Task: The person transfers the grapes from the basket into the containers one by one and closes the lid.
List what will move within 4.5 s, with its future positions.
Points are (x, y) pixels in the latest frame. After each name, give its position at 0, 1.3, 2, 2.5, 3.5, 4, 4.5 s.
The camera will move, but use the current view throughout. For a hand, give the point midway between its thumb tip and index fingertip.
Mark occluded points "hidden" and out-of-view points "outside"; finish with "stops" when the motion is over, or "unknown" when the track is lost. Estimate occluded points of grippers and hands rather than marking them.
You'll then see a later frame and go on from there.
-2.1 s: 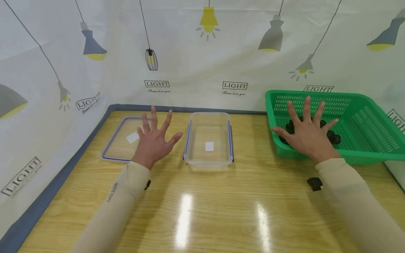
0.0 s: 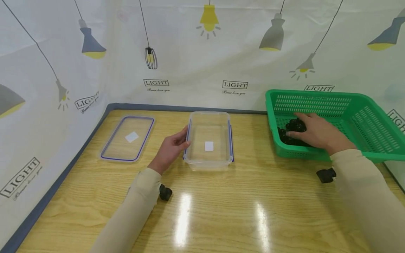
bunch of dark grapes: (294, 136) (293, 136) (299, 113) (252, 96) (208, 129) stops
right hand: (287, 123) (290, 136) (296, 110) (252, 98) (206, 127) (205, 131) (210, 128)

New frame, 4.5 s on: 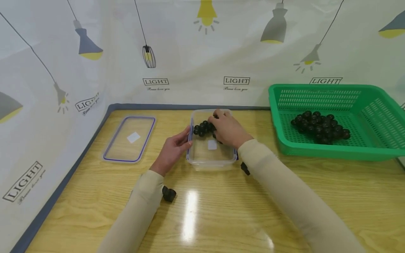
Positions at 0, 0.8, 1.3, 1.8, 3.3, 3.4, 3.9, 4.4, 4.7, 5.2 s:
bunch of dark grapes: (209, 129) (206, 127) (211, 129) (218, 127) stops
bunch of dark grapes: (320, 126) (320, 126) (320, 126) (320, 126) (312, 129) (312, 129) (323, 119) (285, 101) (252, 110) (210, 141)

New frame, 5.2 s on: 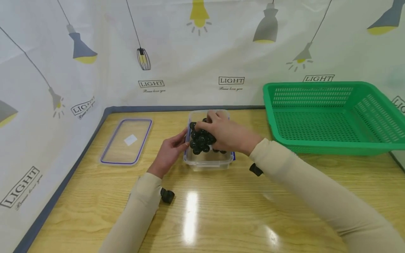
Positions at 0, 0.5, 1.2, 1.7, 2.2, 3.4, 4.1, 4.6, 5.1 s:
bunch of dark grapes: (204, 141) (201, 148) (201, 149) (201, 150) (201, 150) (202, 150) stops
left hand: (190, 135) (190, 135) (190, 135) (190, 135) (189, 135) (189, 135) (173, 127) (108, 123) (104, 133)
right hand: (204, 138) (199, 147) (200, 149) (200, 149) (200, 150) (203, 151) (180, 127) (154, 130) (152, 133)

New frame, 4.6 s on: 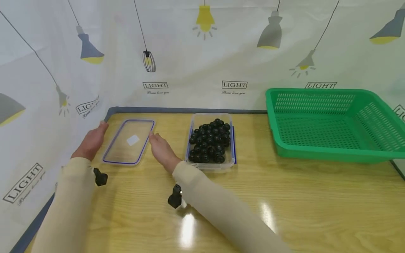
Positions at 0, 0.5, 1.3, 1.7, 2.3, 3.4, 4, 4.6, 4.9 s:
clear plastic lid with blue rim: (129, 141) (129, 142) (132, 141) (133, 141) (148, 126) (211, 128) (211, 133) (212, 119) (213, 110)
left hand: (112, 122) (108, 132) (115, 135) (117, 134) (128, 121) (186, 121) (187, 123) (184, 113) (182, 109)
right hand: (156, 131) (154, 133) (152, 133) (153, 133) (170, 118) (238, 120) (239, 122) (244, 108) (244, 104)

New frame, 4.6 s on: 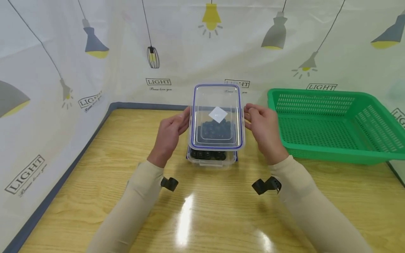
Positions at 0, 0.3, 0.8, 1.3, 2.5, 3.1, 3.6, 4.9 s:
clear plastic lid with blue rim: (216, 117) (217, 108) (219, 102) (221, 102) (214, 119) (213, 129) (213, 133) (213, 134)
left hand: (188, 111) (187, 107) (187, 104) (184, 106) (184, 117) (192, 126) (193, 131) (193, 132)
right hand: (247, 107) (248, 103) (249, 99) (255, 105) (240, 112) (233, 118) (230, 122) (234, 125)

